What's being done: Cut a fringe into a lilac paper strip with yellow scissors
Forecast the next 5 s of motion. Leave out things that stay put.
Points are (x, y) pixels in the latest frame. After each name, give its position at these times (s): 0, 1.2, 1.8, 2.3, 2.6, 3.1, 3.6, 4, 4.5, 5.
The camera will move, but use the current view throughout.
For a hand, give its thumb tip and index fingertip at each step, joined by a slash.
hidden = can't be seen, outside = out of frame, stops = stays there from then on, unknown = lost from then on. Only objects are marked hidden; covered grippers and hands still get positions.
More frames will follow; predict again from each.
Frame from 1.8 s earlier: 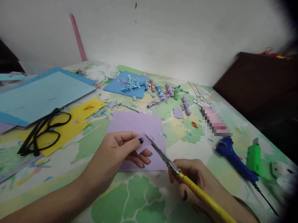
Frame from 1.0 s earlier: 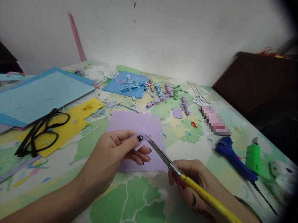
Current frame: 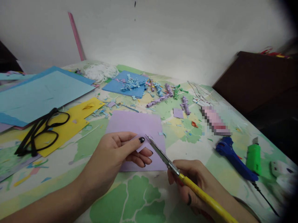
right hand: (182, 201)/(175, 191) (175, 204)/(173, 185) (186, 200)/(172, 185) (178, 205)/(173, 188) (176, 202)/(175, 189) (169, 200)/(177, 189) (172, 197)/(175, 188) (178, 202)/(174, 186) (187, 204)/(175, 189) (178, 210)/(175, 190)

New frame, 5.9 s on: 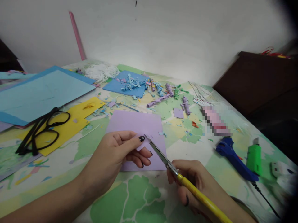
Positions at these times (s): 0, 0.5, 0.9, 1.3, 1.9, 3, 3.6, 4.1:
yellow-handled scissors: (179, 177) (179, 177) (182, 179) (181, 178) (180, 178) (179, 176) (179, 176) (190, 151)
lilac paper strip: (143, 142) (144, 143) (143, 143) (143, 143) (143, 142) (143, 142) (143, 140) (140, 137)
left hand: (148, 138)/(148, 150) (148, 139)/(148, 150) (147, 139)/(147, 150) (147, 139)/(147, 150) (147, 138)/(147, 150) (149, 138)/(148, 150) (148, 136)/(148, 146) (142, 130)/(143, 135)
right hand: (172, 201)/(176, 189) (171, 205)/(177, 190) (185, 206)/(172, 186) (175, 208)/(173, 188) (170, 209)/(176, 191) (168, 204)/(175, 190) (173, 198)/(175, 190) (179, 154)/(184, 151)

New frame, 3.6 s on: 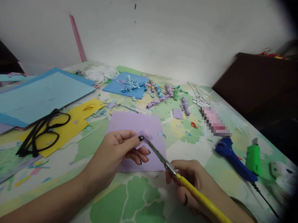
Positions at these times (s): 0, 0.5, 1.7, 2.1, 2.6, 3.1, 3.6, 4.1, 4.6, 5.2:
yellow-handled scissors: (178, 177) (189, 151) (219, 170) (204, 170) (197, 169) (196, 186) (193, 194) (190, 195) stops
lilac paper strip: (142, 141) (140, 137) (141, 153) (139, 155) (138, 153) (139, 154) (141, 155) (144, 158) stops
left hand: (147, 137)/(147, 147) (141, 131)/(142, 136) (148, 140)/(147, 139) (146, 140)/(145, 140) (146, 136)/(141, 147) (147, 137)/(145, 144) (147, 141)/(144, 149) (151, 144)/(149, 152) stops
right hand: (172, 198)/(174, 190) (178, 155)/(183, 151) (217, 161)/(197, 168) (202, 172)/(185, 173) (200, 173)/(183, 169) outside/(192, 193) outside/(198, 200) outside/(194, 202) outside/(198, 202) outside/(198, 203)

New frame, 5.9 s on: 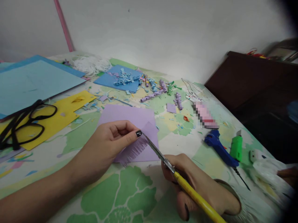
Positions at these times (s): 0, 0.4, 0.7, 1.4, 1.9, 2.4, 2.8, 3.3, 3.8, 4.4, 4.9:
right hand: (168, 218)/(183, 185) (164, 211)/(181, 185) (165, 216)/(183, 185) (166, 221)/(181, 183) (169, 220)/(180, 186) (165, 215)/(179, 184) (166, 216)/(179, 183) (158, 214)/(178, 186) (156, 209)/(179, 183) stops

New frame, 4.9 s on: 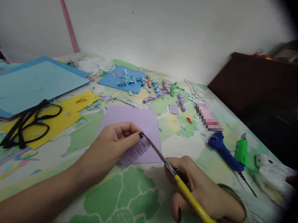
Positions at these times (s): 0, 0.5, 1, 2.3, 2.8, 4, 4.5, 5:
right hand: (161, 213)/(182, 186) (160, 217)/(183, 187) (186, 208)/(185, 184) outside/(188, 185) outside/(187, 188) (177, 216)/(182, 189) stops

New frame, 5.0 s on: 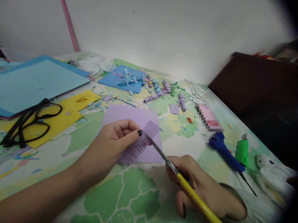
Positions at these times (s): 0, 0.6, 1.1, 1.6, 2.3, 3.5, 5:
right hand: (181, 216)/(182, 190) (176, 213)/(183, 189) (163, 209)/(182, 187) (161, 207)/(183, 185) (164, 215)/(182, 189) (171, 218)/(189, 182) (172, 221)/(189, 184)

